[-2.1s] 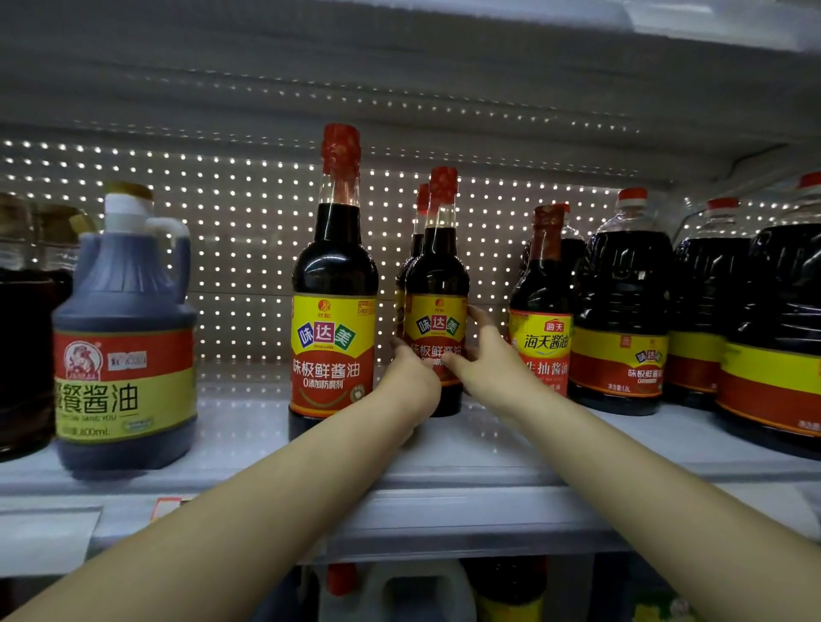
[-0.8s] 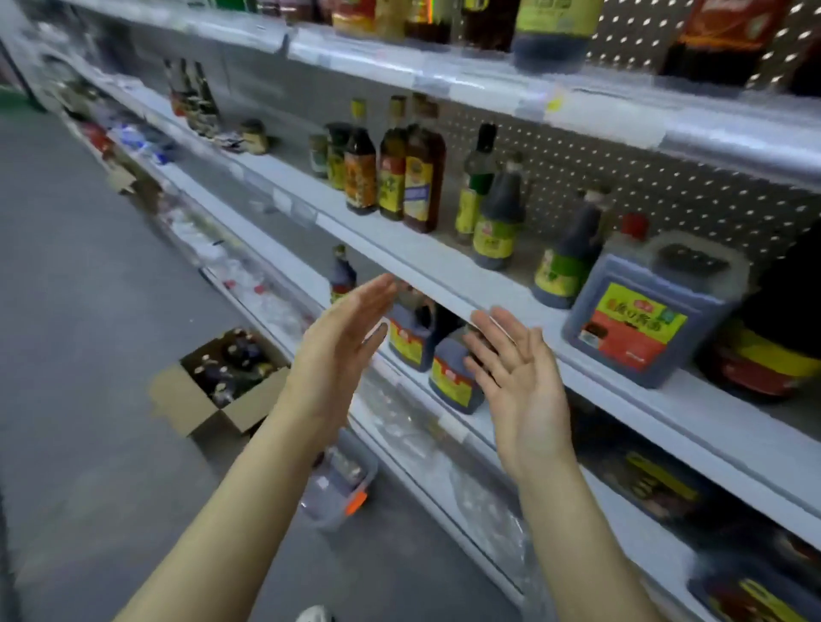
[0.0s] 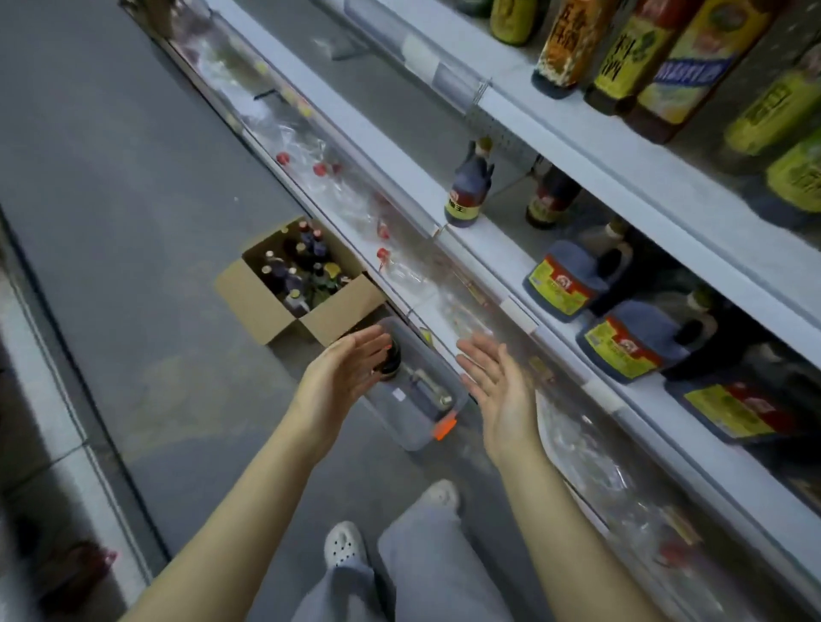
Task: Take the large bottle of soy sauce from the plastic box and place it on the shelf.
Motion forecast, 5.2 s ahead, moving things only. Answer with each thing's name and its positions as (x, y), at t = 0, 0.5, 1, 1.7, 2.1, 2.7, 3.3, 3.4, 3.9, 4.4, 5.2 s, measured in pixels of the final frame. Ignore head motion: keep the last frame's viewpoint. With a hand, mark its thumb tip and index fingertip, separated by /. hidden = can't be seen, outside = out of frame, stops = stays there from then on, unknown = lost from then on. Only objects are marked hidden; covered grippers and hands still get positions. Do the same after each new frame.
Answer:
large soy sauce bottle with red cap and handle: (386, 359) (386, 359) (383, 358) (388, 357) (399, 285) (425, 125) (513, 50) (537, 53) outside outside outside
left hand: (357, 336)/(385, 330) (383, 316)/(387, 315) (364, 348)/(367, 341) (369, 347)/(368, 330) (391, 256)/(396, 252) (414, 19)/outside outside outside outside outside outside
right hand: (497, 344)/(469, 339) (429, 326)/(419, 324) (378, 349)/(385, 335) (379, 328)/(387, 322) (393, 218)/(410, 210) outside (367, 134)/(483, 50) (403, 126)/(506, 39) (741, 130)/outside unknown

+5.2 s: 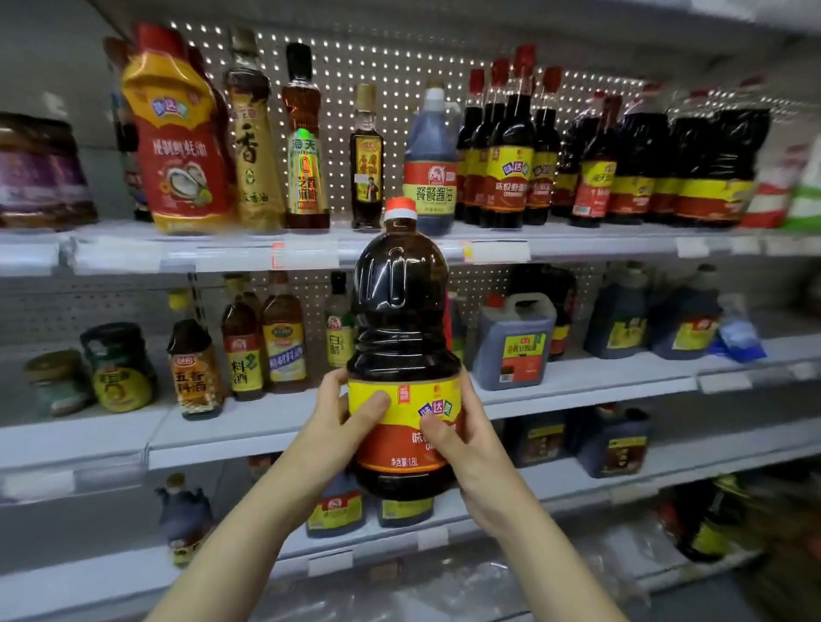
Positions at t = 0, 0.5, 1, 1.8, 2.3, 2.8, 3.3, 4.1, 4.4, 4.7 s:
large soy sauce bottle with red cap and handle: (403, 359) (585, 349) (731, 364) (718, 236) (742, 148) (706, 164) stops
left hand: (393, 390)/(378, 369) (581, 381)/(536, 358) (733, 382)/(670, 368) (707, 261)/(669, 253) (749, 149)/(672, 156) (707, 162)/(649, 174) (697, 174)/(656, 179) (695, 193)/(675, 179) (695, 197)/(664, 178) (695, 197)/(657, 178)
right hand: (411, 420)/(430, 360) (616, 402)/(582, 376) (771, 416)/(707, 387) (756, 274)/(710, 262) (766, 175)/(734, 172) (716, 177)/(686, 177) (717, 186)/(696, 184) (704, 195)/(689, 184) (703, 200)/(699, 203) (715, 193)/(724, 197)

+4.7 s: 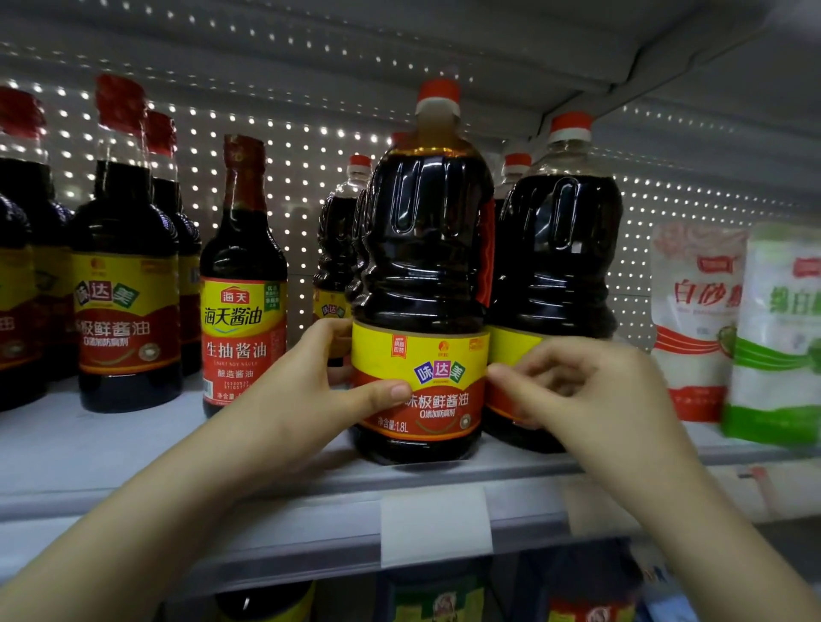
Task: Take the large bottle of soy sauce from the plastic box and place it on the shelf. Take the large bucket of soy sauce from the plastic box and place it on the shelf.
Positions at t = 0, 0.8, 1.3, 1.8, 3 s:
large soy sauce bottle with red cap and handle: (423, 289) (441, 284) (427, 310) hidden hidden
left hand: (407, 390)/(375, 319) (408, 391)/(387, 333) (100, 428)/(138, 344) unknown
right hand: (486, 373)/(512, 384) (565, 394)/(598, 295) (405, 441)/(436, 351) unknown

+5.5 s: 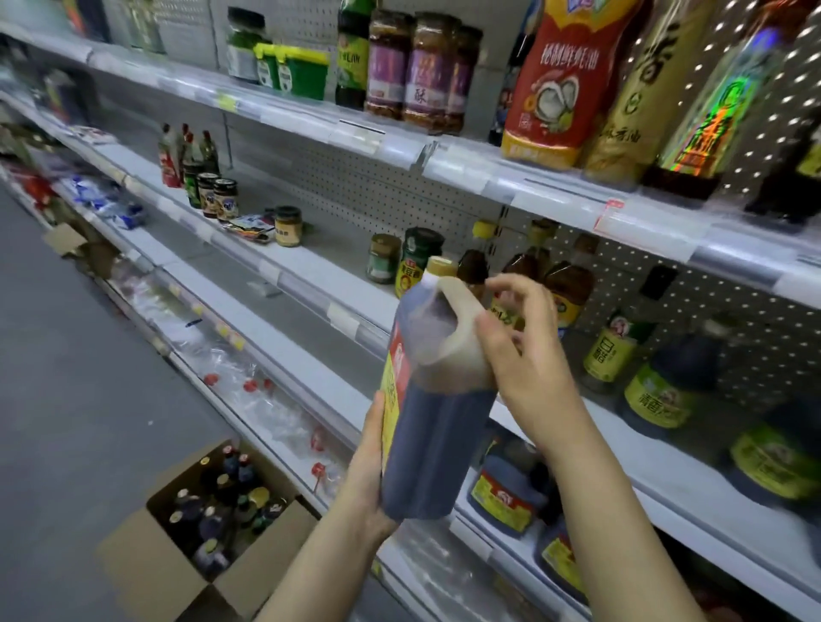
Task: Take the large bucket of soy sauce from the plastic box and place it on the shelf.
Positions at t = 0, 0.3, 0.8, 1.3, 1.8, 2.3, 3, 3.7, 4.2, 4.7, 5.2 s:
large rectangular soy sauce jug with gold cap: (434, 391) (504, 339) (479, 374) (472, 448) outside outside outside outside outside outside outside
left hand: (385, 395)/(421, 413) (450, 349)/(469, 358) (407, 428)/(426, 381) (408, 440)/(446, 430) outside/(633, 612) outside outside outside outside outside outside
right hand: (471, 318)/(469, 296) (488, 413)/(583, 331) (506, 392)/(542, 334) (490, 457)/(538, 418) outside outside outside outside outside outside outside

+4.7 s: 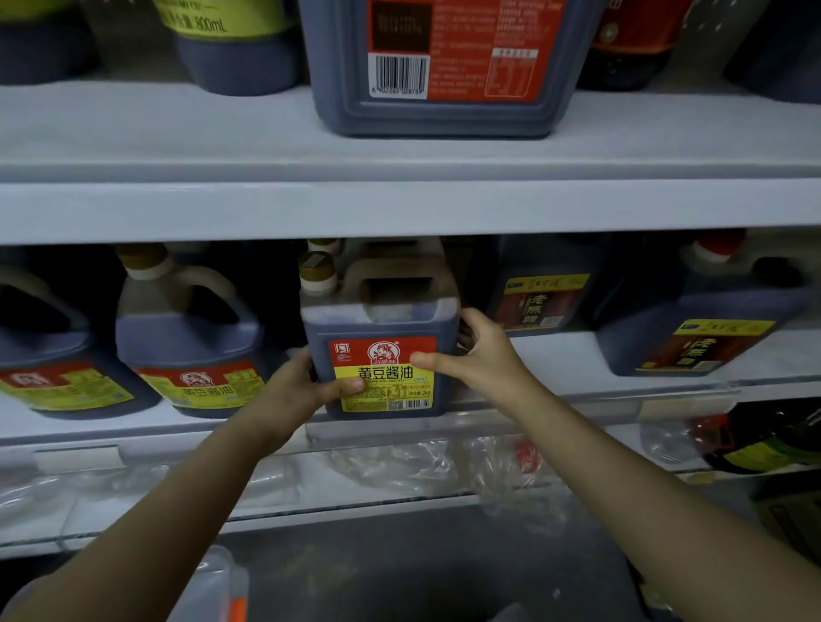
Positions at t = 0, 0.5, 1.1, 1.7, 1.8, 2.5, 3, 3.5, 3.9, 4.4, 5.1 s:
left hand: (364, 380)/(358, 352) (365, 383)/(356, 354) (367, 384)/(358, 362) (365, 379)/(353, 346) (364, 381)/(355, 347) (360, 386)/(342, 331) (358, 384)/(346, 331) (356, 392)/(342, 344) (343, 375)/(331, 345) unknown
right hand: (413, 357)/(430, 322) (414, 356)/(432, 320) (410, 363)/(430, 319) (411, 386)/(428, 327) (412, 385)/(429, 327) (402, 378)/(427, 313) (399, 380)/(423, 323) (405, 384)/(417, 331) (452, 375)/(483, 338) unknown

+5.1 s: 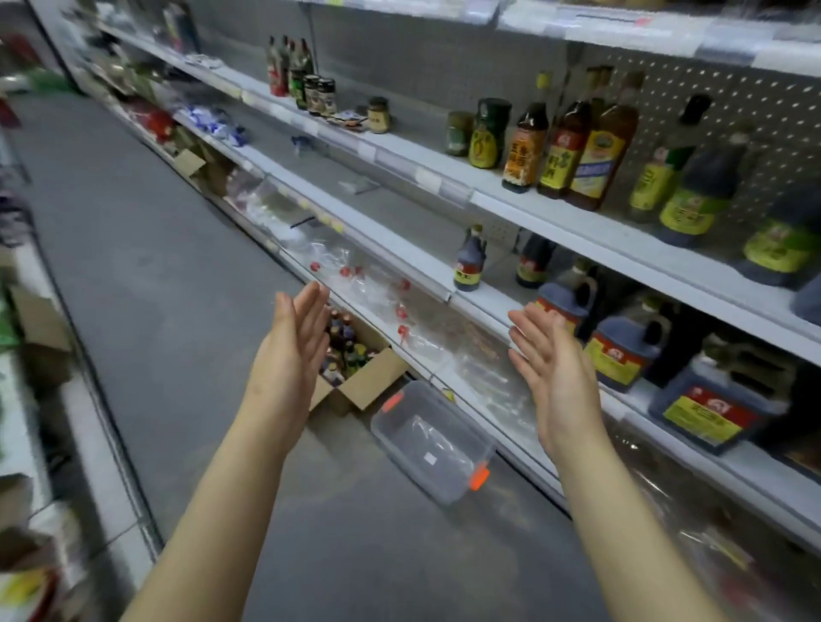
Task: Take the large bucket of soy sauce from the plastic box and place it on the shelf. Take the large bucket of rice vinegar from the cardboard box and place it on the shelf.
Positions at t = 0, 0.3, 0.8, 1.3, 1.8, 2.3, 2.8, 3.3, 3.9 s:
rounded rice vinegar jug with gold cap: (332, 372) (332, 372) (332, 372) (332, 372) (332, 372) (332, 372) (332, 372) (326, 373) (309, 307)
left hand: (284, 294)/(320, 283) (198, 294)/(235, 287) (220, 241)/(241, 244) (186, 228)/(207, 235) (201, 224)/(223, 232) (258, 253)/(270, 260) (302, 333)/(308, 340) (299, 349)/(305, 355) (295, 303)/(302, 303)
right hand: (553, 315)/(524, 301) (436, 286)/(414, 279) (366, 222)/(350, 222) (301, 218)/(288, 217) (288, 227)/(282, 228) (319, 276)/(313, 277) (330, 357)/(335, 360) (332, 375)/(338, 378) (312, 306)/(314, 313)

